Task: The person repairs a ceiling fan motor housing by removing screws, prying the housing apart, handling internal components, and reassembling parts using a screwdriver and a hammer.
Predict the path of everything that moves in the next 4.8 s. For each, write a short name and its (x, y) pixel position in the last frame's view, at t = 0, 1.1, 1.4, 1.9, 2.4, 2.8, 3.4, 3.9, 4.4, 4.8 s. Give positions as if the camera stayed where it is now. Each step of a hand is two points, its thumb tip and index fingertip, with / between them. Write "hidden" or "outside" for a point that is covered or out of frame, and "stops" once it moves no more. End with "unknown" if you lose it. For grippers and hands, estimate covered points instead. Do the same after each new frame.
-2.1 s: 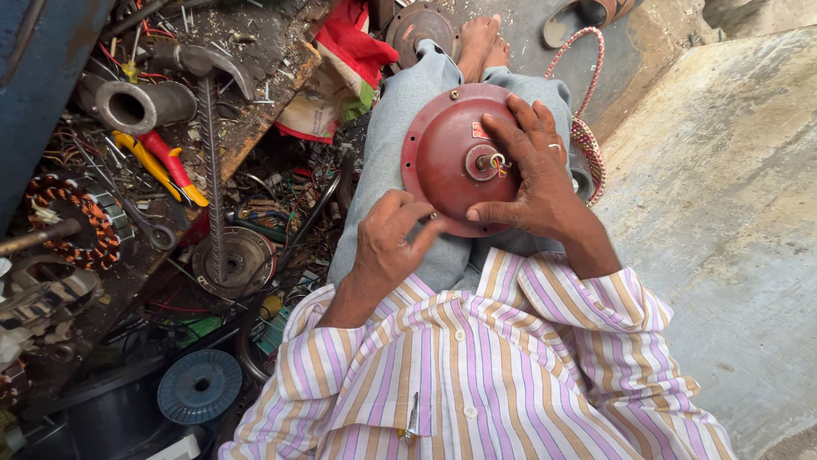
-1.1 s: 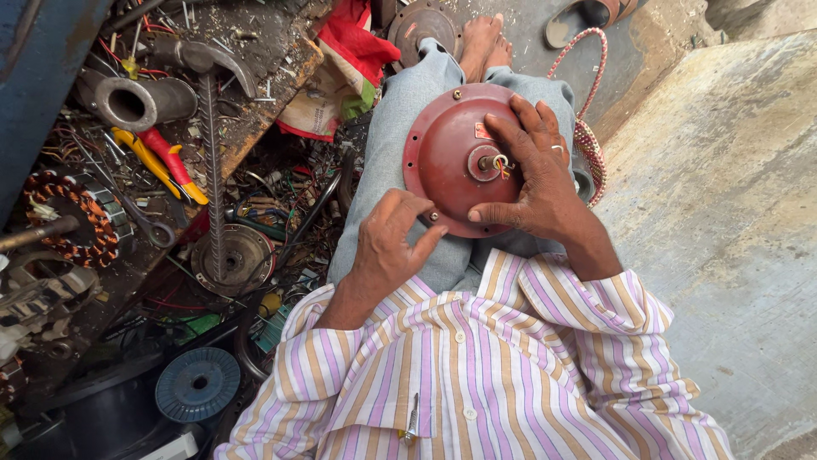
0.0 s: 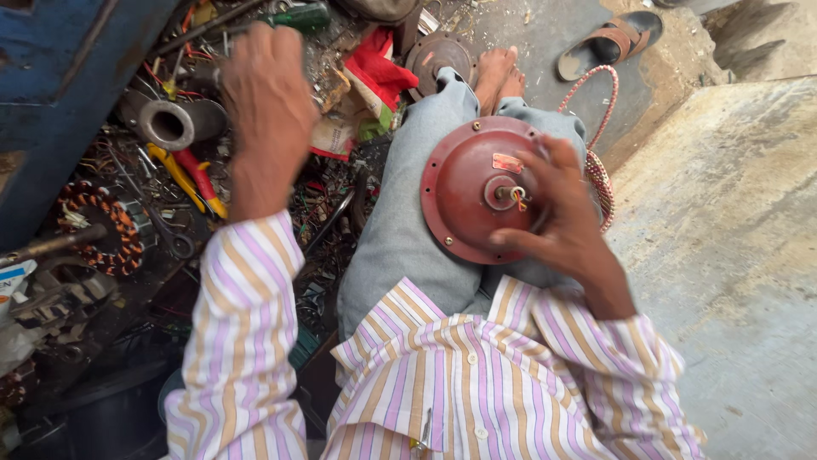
small brass screw: (448, 240) hidden hidden hidden hidden hidden hidden hidden hidden (458, 227)
left hand: (289, 61)/(290, 48) (506, 237)/(497, 163) (507, 236)/(497, 163) (506, 237)/(495, 163) (506, 238)/(495, 164) (506, 238)/(493, 164) (506, 238)/(495, 164) (506, 238)/(496, 166) (500, 237)/(488, 168) (470, 237)/(460, 218)
right hand: (495, 242)/(524, 156) (575, 204)/(575, 192) (574, 209)/(565, 195) (564, 205)/(566, 188) (565, 207)/(563, 195) (564, 202)/(563, 192) (566, 205)/(566, 194) (560, 205)/(568, 193) stops

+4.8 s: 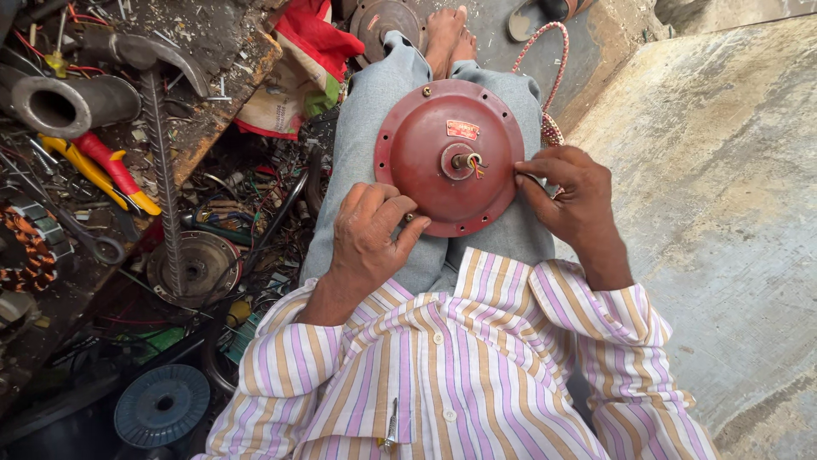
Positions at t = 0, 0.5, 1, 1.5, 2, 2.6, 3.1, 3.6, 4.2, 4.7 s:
green-handled screwdriver: outside outside outside outside outside outside (399, 244) (398, 240) (365, 226) (380, 213)
small brass screw: (410, 216) (409, 218) (409, 221) (409, 221) (409, 221) (409, 221) (409, 221) (405, 216) (393, 210) (392, 206)
left hand: (425, 224)/(412, 206) (422, 223)/(409, 215) (407, 211)/(387, 185) (359, 190)/(342, 175) (231, 43)/outside (228, 30)/(228, 2) (388, 263)/(389, 244) (393, 260)/(384, 245) (373, 235)/(364, 214) (353, 238)/(352, 217)
right hand: (515, 180)/(524, 162) (516, 178)/(524, 166) (518, 174)/(525, 165) (515, 177)/(523, 161) (516, 173)/(524, 165) (508, 185)/(524, 159) (410, 179)/(435, 86) (405, 179)/(429, 89) (406, 167)/(438, 87) (409, 173)/(442, 83)

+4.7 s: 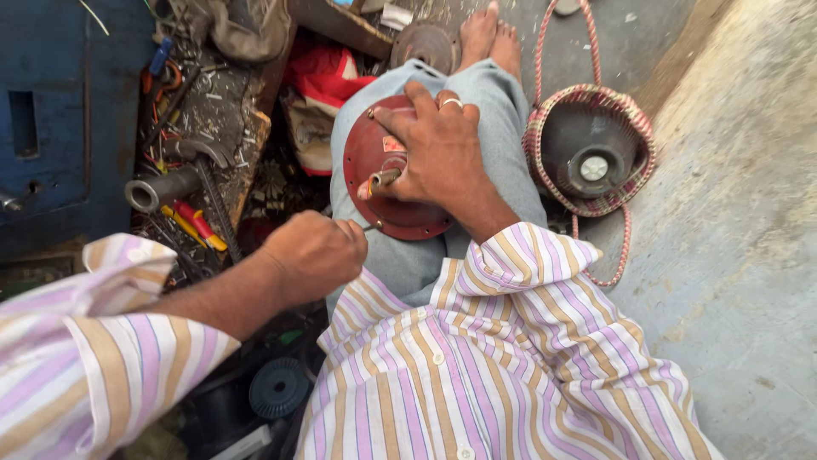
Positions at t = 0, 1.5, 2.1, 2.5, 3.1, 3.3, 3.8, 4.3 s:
red ceiling fan motor housing: (403, 167) (398, 166) (406, 160) (402, 163) (404, 166) (404, 155) (398, 142) (397, 142)
green-handled screwdriver: (357, 231) (344, 110) (361, 107) (340, 111) (371, 129) (383, 135) (416, 153) (410, 149)
left hand: (336, 255)/(337, 238) (321, 122)/(328, 119) (341, 121)/(332, 118) (345, 108)/(334, 109) (348, 123)/(343, 122) (369, 113)/(372, 86) (416, 166)/(397, 159) (410, 159)/(387, 152)
right hand: (367, 194)/(376, 113) (366, 193)/(389, 101) (371, 186)/(394, 103) (370, 178)/(398, 103) (371, 186)/(396, 105) (416, 165)/(429, 82) (400, 74)/(417, 57) (396, 71)/(414, 65)

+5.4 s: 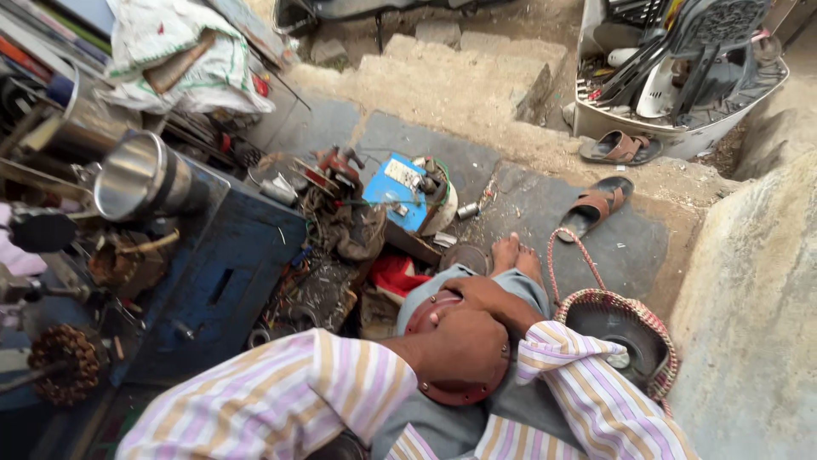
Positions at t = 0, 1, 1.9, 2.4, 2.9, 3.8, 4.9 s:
green-handled screwdriver: hidden (493, 355) hidden hidden (429, 415) (437, 419) (424, 386)
left hand: (488, 364)/(481, 351) (474, 357)/(475, 348) (498, 358)/(497, 359) (511, 387)/(509, 386) (412, 410)/(408, 395) (422, 406)/(407, 412) (403, 391)/(401, 382)
right hand: (441, 320)/(443, 293) (449, 312)/(454, 291) (450, 324)/(453, 293) (443, 327)/(449, 296) (450, 312)/(455, 290) (458, 361)/(456, 303) (443, 346)/(442, 309)

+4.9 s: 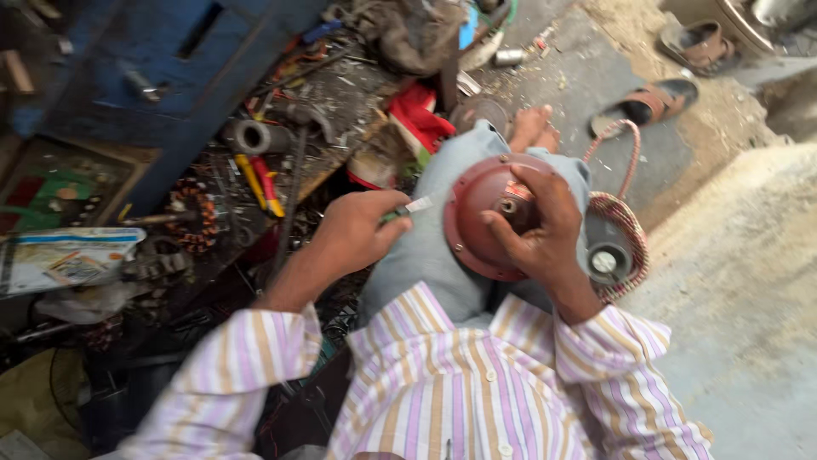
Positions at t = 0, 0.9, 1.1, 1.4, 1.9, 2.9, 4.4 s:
red ceiling fan motor housing: (503, 216) (489, 229) (485, 227) (484, 219) (500, 215) (515, 208) (528, 232)
green-handled screwdriver: (396, 213) (380, 57) (386, 47) (375, 54) (339, 76) stops
claw hammer with rebar handle: (296, 166) (296, 166) (296, 166) (296, 166) (296, 166) (296, 166) (228, 128)
short steel pipe: (260, 137) (260, 137) (260, 137) (260, 137) (260, 137) (447, 178) (539, 213)
left hand: (405, 231)/(404, 219) (341, 71)/(337, 57) (342, 60)/(335, 45) (351, 71)/(321, 29) (282, 194)/(259, 176) (437, 181)/(417, 130) (248, 179)/(241, 152)
right hand: (488, 214)/(516, 172) (545, 173)/(510, 198) (531, 187)/(502, 221) (558, 168)/(502, 205) (545, 190)/(563, 167) (516, 206)/(525, 185) (505, 213)/(522, 192)

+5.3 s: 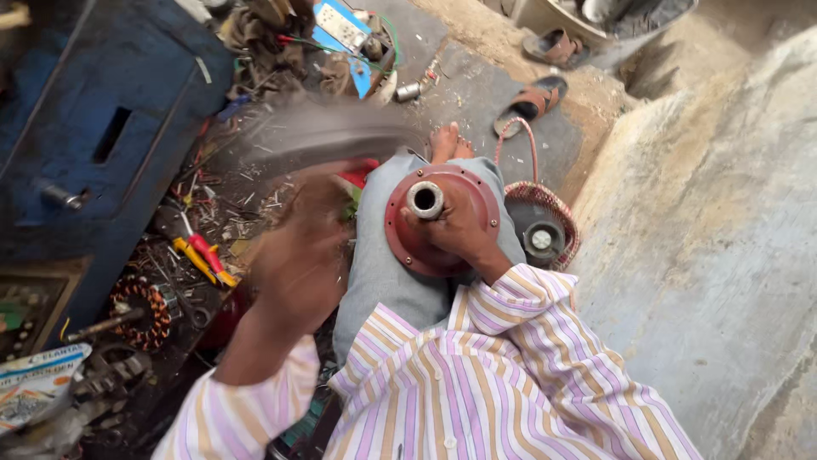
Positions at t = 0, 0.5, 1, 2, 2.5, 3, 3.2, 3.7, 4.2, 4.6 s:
red ceiling fan motor housing: (442, 220) (396, 243) (396, 243) (396, 243) (423, 233) (377, 215) (397, 214) (437, 228) (436, 239) (412, 236)
claw hammer with rebar handle: (313, 147) (261, 204) (254, 199) (205, 251) stops
short steel pipe: (426, 202) (411, 172) (215, 131) stops
left hand: (348, 236)/(349, 201) (249, 235)/(231, 206) (234, 213)/(221, 191) (304, 353)/(298, 345) (327, 363)/(322, 360) (339, 318)/(335, 317) (350, 310)/(340, 314) (359, 288)/(348, 286) (357, 294)/(345, 285) (344, 327)/(334, 311)
right hand: (406, 214)/(413, 202) (374, 177)/(382, 165) (211, 148)/(217, 116) (305, 162)/(311, 151) (457, 157)/(458, 178) (379, 212)/(379, 215) (364, 235)/(371, 241) (394, 216)/(405, 253) (417, 220)/(411, 262) (383, 253)/(374, 280)

